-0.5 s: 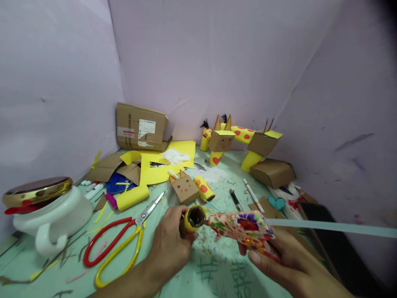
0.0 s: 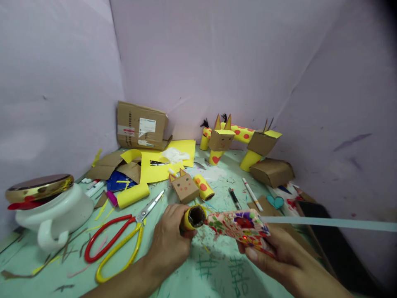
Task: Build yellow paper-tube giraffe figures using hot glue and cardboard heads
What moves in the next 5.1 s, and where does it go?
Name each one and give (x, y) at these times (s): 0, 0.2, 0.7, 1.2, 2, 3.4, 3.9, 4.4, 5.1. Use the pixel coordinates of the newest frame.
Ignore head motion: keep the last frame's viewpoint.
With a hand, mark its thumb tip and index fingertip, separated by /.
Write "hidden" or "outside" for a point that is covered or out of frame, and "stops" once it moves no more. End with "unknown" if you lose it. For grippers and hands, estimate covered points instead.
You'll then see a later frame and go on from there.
floral hot glue gun: (241, 227) (241, 226) (237, 230) (235, 232) (232, 232) (238, 177) (212, 168) (214, 174) (222, 173)
yellow tube with orange heart: (194, 219) (194, 218) (194, 220) (194, 220) (194, 221) (191, 219) (188, 217) (185, 215) (165, 197)
cardboard giraffe head with striped ears: (185, 187) (185, 187) (185, 187) (185, 187) (185, 187) (185, 187) (185, 187) (185, 187) (205, 186)
right hand: (241, 243)/(229, 229) (242, 244)/(230, 230) (239, 251)/(233, 242) (237, 252)/(232, 244) (235, 251)/(230, 245) (232, 183)/(236, 187) (212, 168)/(213, 173) (212, 172)/(213, 178) unknown

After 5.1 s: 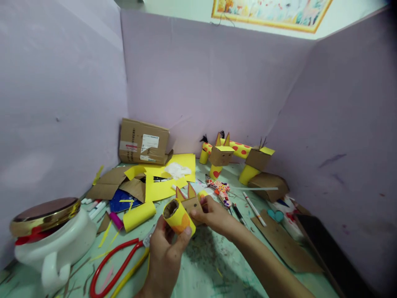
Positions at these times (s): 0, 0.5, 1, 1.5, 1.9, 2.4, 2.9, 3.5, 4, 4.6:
yellow tube with orange heart: (179, 219) (216, 247) (216, 253) (216, 257) (217, 255) (216, 255) (214, 254) (219, 257) stops
cardboard giraffe head with striped ears: (215, 204) (240, 205) (236, 233) (232, 238) (231, 237) (232, 239) (229, 238) (231, 235) (231, 237) (226, 238)
left hand: (191, 224)/(180, 207) (219, 267)/(217, 244) (222, 271)/(218, 250) (221, 271)/(218, 245) (222, 271)/(218, 245) (221, 269)/(216, 245) (219, 269)/(216, 247) (224, 270)/(220, 250) (222, 270)/(219, 252) (222, 270)/(218, 254)

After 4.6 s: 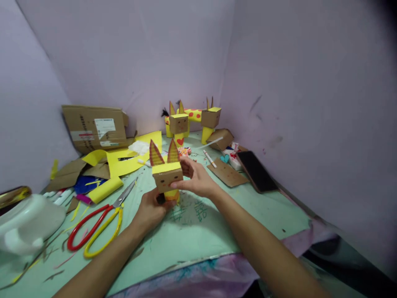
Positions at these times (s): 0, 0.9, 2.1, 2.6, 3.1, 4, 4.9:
yellow tube with orange heart: (171, 195) (171, 194) (164, 194) (163, 187) (165, 189) (165, 191) (171, 191)
cardboard giraffe head with striped ears: (167, 176) (169, 176) (173, 172) (173, 171) (178, 170) (177, 175) (171, 167)
left hand: (174, 201)/(174, 194) (175, 199)/(174, 190) (172, 197)/(165, 185) (162, 194)/(157, 179) (166, 198)/(165, 185) (172, 199)/(169, 185) (174, 194)/(174, 176)
right hand: (171, 191)/(171, 163) (172, 185)/(170, 165) (182, 178)/(174, 162) (173, 178)/(172, 163) (177, 175)/(176, 157) (171, 186)/(177, 159) (173, 174)/(176, 158)

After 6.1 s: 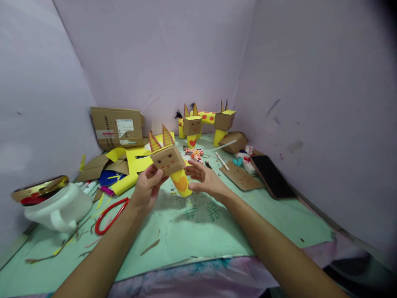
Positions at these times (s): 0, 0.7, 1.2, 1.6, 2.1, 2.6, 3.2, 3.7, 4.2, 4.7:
yellow tube with orange heart: (181, 183) (182, 197) (183, 197) (183, 197) (184, 192) (193, 179) (181, 181) (182, 181) (187, 181) (198, 171)
cardboard giraffe head with striped ears: (167, 161) (166, 173) (168, 173) (168, 173) (171, 166) (193, 152) (176, 157) (179, 157) (186, 157) (204, 146)
left hand: (167, 171)/(167, 162) (170, 170)/(169, 164) (176, 173)/(173, 168) (177, 173)/(173, 168) (173, 168)/(175, 165) (177, 176)/(177, 174) (192, 188)/(186, 178) (191, 188)/(186, 179) (192, 191)/(186, 177) (185, 186)/(182, 186)
right hand: (187, 188)/(186, 161) (170, 207)/(174, 197) (174, 206)/(176, 197) (174, 207)/(177, 198) (176, 200)/(177, 191) (185, 179)/(183, 177) (183, 190)/(180, 170) (187, 185)/(185, 172) (184, 179)/(186, 171) (197, 168)/(199, 162)

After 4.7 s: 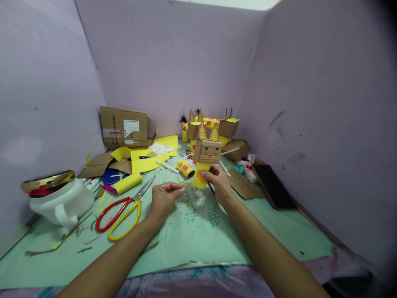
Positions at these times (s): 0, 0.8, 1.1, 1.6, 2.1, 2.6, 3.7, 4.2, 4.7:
yellow tube with orange heart: (201, 175) (201, 176) (202, 178) (195, 182) (205, 177) (200, 182) (192, 191) (191, 191) (187, 184)
cardboard giraffe head with striped ears: (208, 151) (207, 154) (212, 157) (204, 166) (219, 158) (213, 165) (206, 172) (204, 173) (202, 172)
yellow tube with red spots: (185, 169) (185, 169) (185, 169) (185, 169) (185, 169) (182, 161) (171, 165) stops
left hand: (187, 189)/(184, 189) (174, 176)/(177, 170) (184, 171)/(189, 163) (201, 187)/(203, 178) (177, 162)/(178, 157) (176, 158)/(174, 156) (160, 156)/(163, 161) (164, 162)/(163, 162) (166, 162)/(164, 161)
right hand: (200, 172)/(202, 167) (201, 175)/(202, 168) (208, 176)/(203, 171) (196, 185)/(193, 178) (204, 174)/(204, 170) (200, 180)/(200, 180) (192, 188)/(194, 184) (193, 192)/(192, 188) (200, 183)/(202, 160)

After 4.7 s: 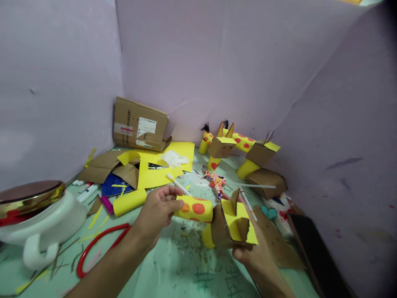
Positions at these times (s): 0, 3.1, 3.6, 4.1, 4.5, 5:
yellow tube with orange heart: (208, 237) hidden (207, 236) (208, 236) (212, 237) (218, 247)
cardboard giraffe head with striped ears: (234, 224) hidden (233, 218) (233, 218) (242, 212) (228, 205)
yellow tube with red spots: (194, 209) (189, 210) (187, 212) (187, 211) (176, 195) (178, 204)
left hand: (188, 201)/(183, 194) (186, 217)/(189, 196) (185, 217)/(189, 196) (186, 217)/(189, 197) (173, 200)/(174, 186) (190, 205)/(184, 199)

